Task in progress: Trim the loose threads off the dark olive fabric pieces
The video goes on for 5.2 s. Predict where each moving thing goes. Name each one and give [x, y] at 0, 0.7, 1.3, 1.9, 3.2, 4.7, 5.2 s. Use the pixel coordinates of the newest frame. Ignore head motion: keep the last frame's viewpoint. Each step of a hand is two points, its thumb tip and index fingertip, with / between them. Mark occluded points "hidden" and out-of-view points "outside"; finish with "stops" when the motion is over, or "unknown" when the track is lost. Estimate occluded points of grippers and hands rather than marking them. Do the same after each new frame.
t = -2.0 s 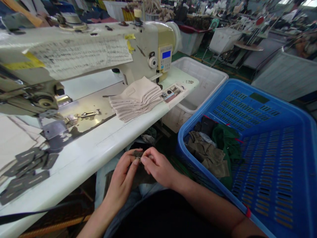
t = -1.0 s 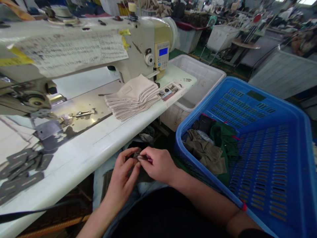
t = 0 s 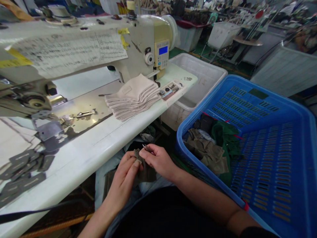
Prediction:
thread snips: [148, 149] [141, 158] [145, 159] [151, 148] [142, 159] [149, 149] [141, 158]
right hand: [140, 152]/[143, 154] [140, 157]/[142, 162] [140, 160]/[143, 162] [144, 151]/[145, 156] [140, 159]/[143, 161] [144, 151]/[148, 151] [139, 160]/[140, 162]

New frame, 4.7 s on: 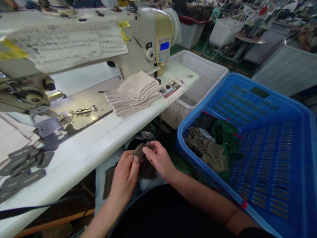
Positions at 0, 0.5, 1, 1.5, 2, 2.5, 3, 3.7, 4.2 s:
dark olive fabric piece: [143, 160] [141, 158] [141, 158] [142, 159] [140, 158] [143, 163] [137, 156] [137, 149] [137, 150]
thread snips: [150, 146] [142, 155] [142, 158] [147, 155] [149, 155] [155, 151] [153, 145] [149, 157] [150, 148]
small olive fabric tab: [137, 158] hidden hidden hidden hidden [137, 154] [126, 153] hidden hidden
left hand: [138, 156]/[142, 165] [139, 158]/[139, 167] [140, 159]/[141, 164] [141, 160]/[140, 162] [138, 161]/[140, 160] [133, 153]/[138, 161] [130, 156]/[131, 160] [140, 158]/[139, 162] [139, 159]/[138, 164]
right hand: [145, 148]/[148, 148] [139, 157]/[141, 159] [140, 155]/[143, 159] [140, 156]/[144, 158] [134, 162]/[140, 155] [143, 151]/[145, 152] [148, 146]/[150, 153] [138, 158]/[141, 161] [140, 151]/[144, 154]

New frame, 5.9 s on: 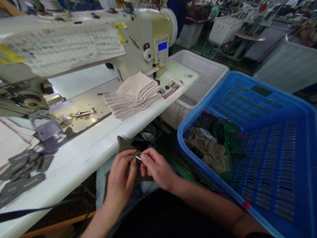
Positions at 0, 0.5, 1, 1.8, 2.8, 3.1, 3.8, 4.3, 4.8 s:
dark olive fabric piece: [132, 153] [132, 154] [133, 153] [135, 158] [143, 148] [139, 151] [137, 149] stops
thread snips: [140, 159] [141, 159] [141, 159] [145, 156] [153, 145] [149, 151] [141, 158] [141, 158] hidden
left hand: [134, 160]/[138, 162] [134, 159]/[138, 164] [134, 158]/[137, 163] [136, 164]/[141, 161] [140, 157]/[143, 165] [138, 159]/[139, 168] [135, 161]/[140, 166] [135, 160]/[139, 166] [137, 162]/[140, 162]
right hand: [141, 156]/[141, 162] [140, 155]/[141, 161] [140, 154]/[141, 160] [138, 157]/[143, 159] [143, 148]/[145, 153] [137, 154]/[143, 153] [141, 158]/[139, 162] [141, 158]/[140, 162] [142, 155]/[143, 164]

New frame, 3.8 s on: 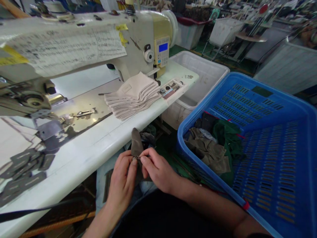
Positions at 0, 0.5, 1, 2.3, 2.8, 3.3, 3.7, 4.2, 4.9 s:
dark olive fabric piece: [137, 149] [137, 150] [137, 149] [193, 137] [208, 146] stops
thread snips: [141, 158] [141, 158] hidden [227, 151] [222, 152] [151, 162] [160, 148] [152, 146] [153, 153]
small olive fabric tab: hidden hidden hidden hidden [154, 158] [141, 158] [145, 154] [143, 150] [142, 152]
right hand: [141, 158]/[139, 162] [141, 159]/[140, 162] [142, 155]/[143, 164] [210, 141]/[213, 149] [208, 145]/[205, 145] [146, 161]/[145, 163] [147, 152]/[148, 149] [152, 148]/[148, 143] [150, 153]/[147, 148]

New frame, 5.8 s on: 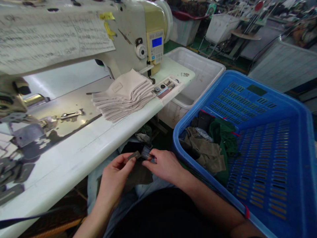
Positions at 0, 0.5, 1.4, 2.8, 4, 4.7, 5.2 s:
thread snips: [148, 157] [144, 157] [151, 153] [164, 144] [160, 142] [158, 143] [152, 149]
small olive fabric tab: [135, 156] [139, 160] [142, 155] [153, 146] [150, 144] [151, 144] [143, 146]
left hand: [139, 157]/[137, 156] [144, 161]/[142, 161] [145, 156]/[145, 156] [145, 142]/[146, 147] [148, 151]/[149, 155] [150, 159]/[150, 154] [144, 146]/[142, 147]
right hand: [143, 161]/[148, 161] [142, 157]/[142, 156] [147, 154]/[144, 150] [157, 144]/[160, 150] [153, 141]/[155, 145] [155, 141]/[153, 144] [140, 155]/[142, 148]

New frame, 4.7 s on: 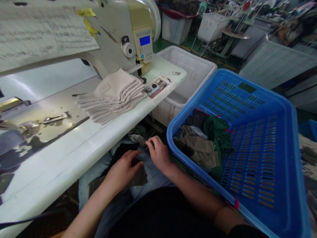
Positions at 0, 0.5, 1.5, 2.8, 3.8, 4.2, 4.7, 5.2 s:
thread snips: [151, 143] [145, 150] [150, 156] [173, 156] [148, 144] [153, 143] [150, 146] [149, 150]
small olive fabric tab: [144, 145] [135, 147] [135, 144] [130, 150] [136, 154] [144, 148] [137, 153] [138, 153]
left hand: [143, 160]/[143, 155] [135, 147]/[134, 149] [138, 144]/[134, 147] [131, 152]/[128, 151] [137, 152]/[136, 155] [139, 148]/[139, 155] [135, 150]/[136, 153] [138, 153]/[138, 152]
right hand: [147, 142]/[146, 145] [132, 157]/[134, 150] [149, 158]/[145, 161] [163, 154]/[163, 154] [138, 147]/[140, 151] [146, 143]/[147, 148] [143, 145]/[141, 151] [143, 150]/[144, 157]

